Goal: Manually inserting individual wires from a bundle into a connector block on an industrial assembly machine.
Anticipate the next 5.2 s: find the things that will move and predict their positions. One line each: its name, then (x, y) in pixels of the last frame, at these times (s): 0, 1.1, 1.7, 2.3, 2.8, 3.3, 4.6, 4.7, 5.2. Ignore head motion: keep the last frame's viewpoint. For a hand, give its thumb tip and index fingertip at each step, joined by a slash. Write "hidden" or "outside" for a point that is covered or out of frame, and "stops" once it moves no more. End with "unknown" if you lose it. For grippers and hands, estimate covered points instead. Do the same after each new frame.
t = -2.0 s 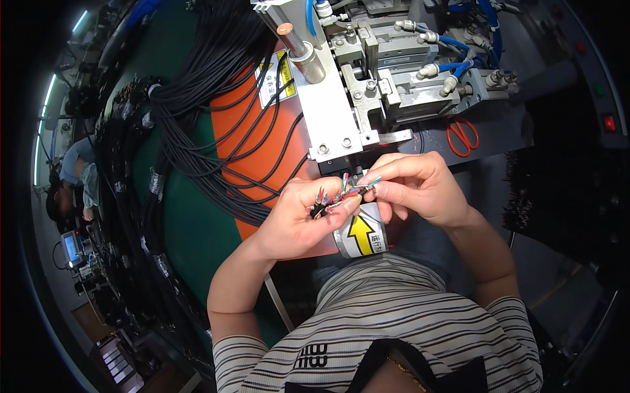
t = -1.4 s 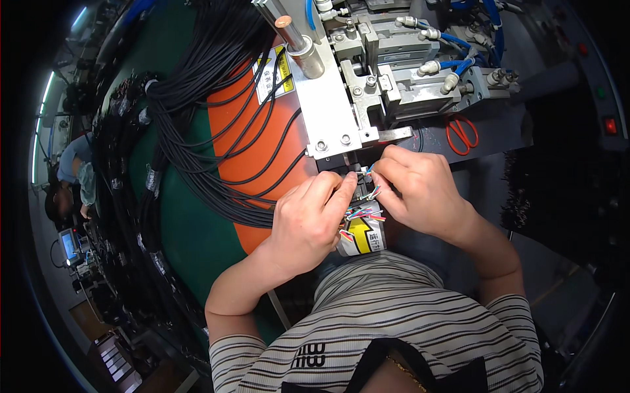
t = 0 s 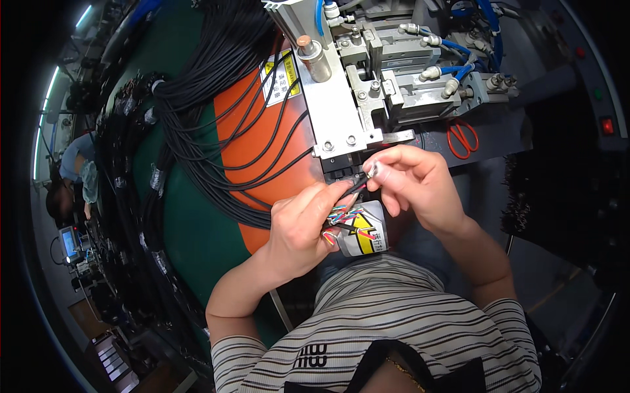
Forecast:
left hand: (344, 222)/(349, 183) (358, 204)/(358, 185) (352, 206)/(357, 202) (349, 201)/(361, 179) (352, 209)/(365, 177) (352, 211)/(362, 178) (313, 203)/(326, 178) (317, 200)/(329, 169) (350, 216)/(353, 191)
right hand: (377, 177)/(366, 168) (375, 192)/(362, 168) (378, 185)/(364, 176) (383, 176)/(389, 174) (381, 179)/(384, 176) (380, 181)/(381, 176) (384, 172)/(382, 163) (380, 192)/(379, 182) (385, 156)/(360, 177)

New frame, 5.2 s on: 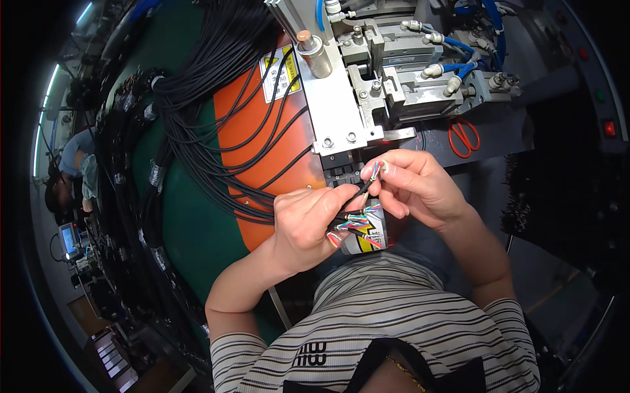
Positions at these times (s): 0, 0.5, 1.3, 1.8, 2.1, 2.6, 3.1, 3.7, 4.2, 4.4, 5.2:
left hand: (349, 214)/(352, 189) (352, 213)/(353, 191) (348, 207)/(352, 193) (357, 211)/(357, 195) (342, 208)/(359, 176) (343, 216)/(367, 174) (346, 206)/(362, 172) (336, 204)/(344, 177) (342, 199)/(344, 177) (338, 206)/(347, 175) (349, 209)/(354, 184)
right hand: (385, 153)/(360, 174) (377, 187)/(381, 192) (379, 178)/(357, 174) (374, 185)/(377, 180) (381, 177)/(384, 175) (377, 175)/(385, 174) (381, 168)/(381, 163) (369, 189)/(360, 177) (375, 184)/(360, 170) (373, 174)/(360, 162) (375, 194)/(367, 163)

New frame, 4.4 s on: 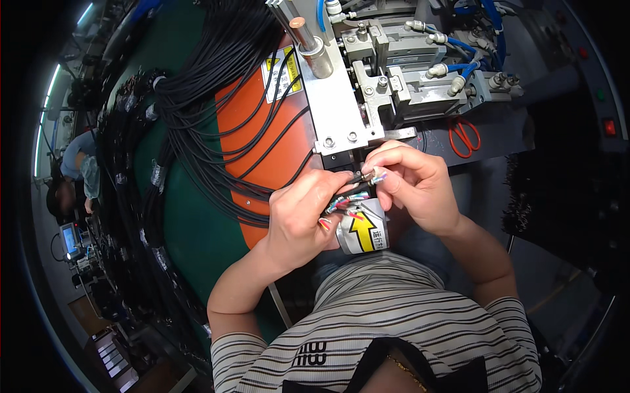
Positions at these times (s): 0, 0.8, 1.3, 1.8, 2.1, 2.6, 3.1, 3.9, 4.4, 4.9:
left hand: (339, 205)/(348, 175) (350, 208)/(354, 184) (350, 205)/(355, 186) (353, 196)/(356, 193) (352, 197)/(354, 198) (352, 206)/(364, 180) (347, 214)/(368, 176) (349, 206)/(367, 173) (351, 198)/(363, 170) (317, 194)/(329, 169)
right hand: (374, 173)/(361, 162) (376, 194)/(367, 162) (374, 183)/(356, 171) (373, 179)/(361, 175) (375, 181)/(363, 175) (379, 179)/(385, 174) (381, 178)/(384, 175) (383, 177)/(382, 170) (381, 168)/(382, 165) (378, 194)/(370, 167)

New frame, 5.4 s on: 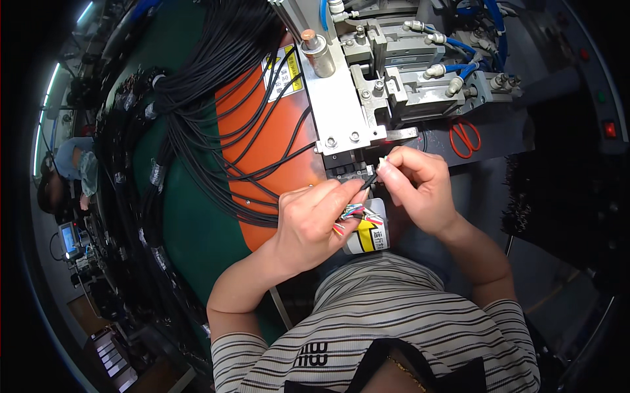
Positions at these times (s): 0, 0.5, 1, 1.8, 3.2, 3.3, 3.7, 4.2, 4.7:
left hand: (352, 212)/(357, 183) (359, 217)/(360, 192) (359, 209)/(357, 193) (363, 201)/(360, 192) (355, 201)/(368, 171) (356, 202)/(367, 171) (356, 198)/(368, 171) (319, 200)/(329, 176) (332, 198)/(334, 178)
right hand: (379, 169)/(383, 174) (376, 177)/(369, 182) (379, 190)/(371, 164) (382, 179)/(379, 172) (382, 172)/(389, 173) (381, 175)/(386, 173) (381, 176)/(379, 166) (379, 172)/(381, 168) (369, 184)/(363, 168)

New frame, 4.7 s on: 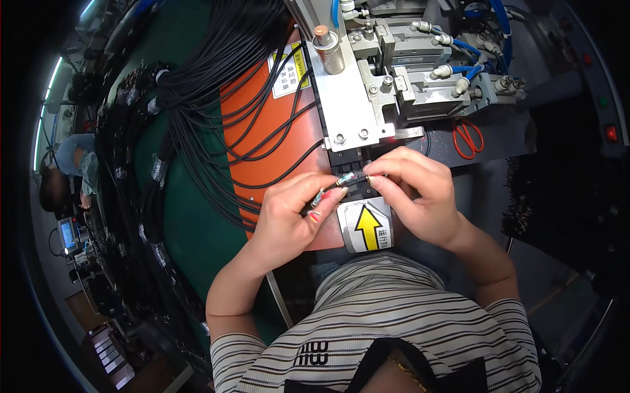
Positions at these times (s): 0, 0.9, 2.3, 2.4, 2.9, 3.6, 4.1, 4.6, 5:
bundle of black cables with colored wire ends: (209, 184) (218, 176) stops
left hand: (336, 196)/(339, 176) (367, 201)/(366, 184) (363, 194)/(365, 192) (362, 194)/(366, 192) (364, 201)/(365, 208) (347, 204)/(365, 170) (352, 206)/(375, 172) (359, 199)/(373, 169) (352, 203)/(372, 167)
right hand: (373, 182)/(369, 166) (375, 186)/(368, 163) (386, 180)/(374, 176) (387, 180)/(374, 176) (387, 186)/(374, 183) (386, 175)/(389, 172) (385, 174)/(389, 171) (385, 169)/(388, 165) (385, 167)/(388, 165)

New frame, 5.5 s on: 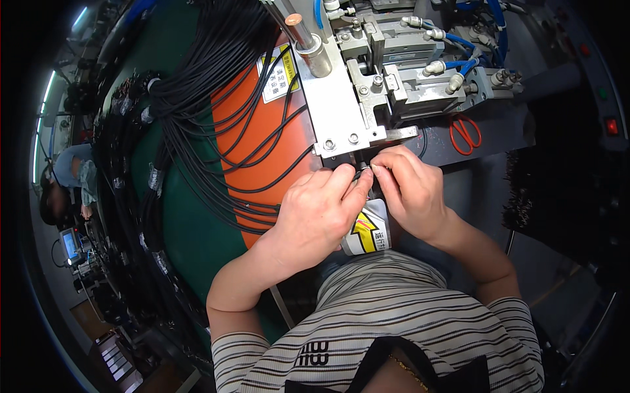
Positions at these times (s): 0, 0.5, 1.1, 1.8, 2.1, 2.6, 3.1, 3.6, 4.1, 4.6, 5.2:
left hand: (350, 205)/(367, 175) (352, 204)/(366, 173) (349, 200)/(367, 171) (338, 203)/(343, 186) (349, 197)/(355, 179) (358, 196)/(356, 189) (355, 192)/(357, 192) (356, 193)/(357, 208) (345, 199)/(360, 171) (342, 206)/(362, 174) (358, 203)/(366, 172)
right hand: (380, 168)/(380, 162) (382, 171)/(382, 164) (383, 163)/(386, 159) (358, 196)/(348, 174) (379, 177)/(364, 174) (365, 193)/(357, 166) (380, 179)/(359, 172) (371, 179)/(361, 170) (381, 174)/(386, 170) stops

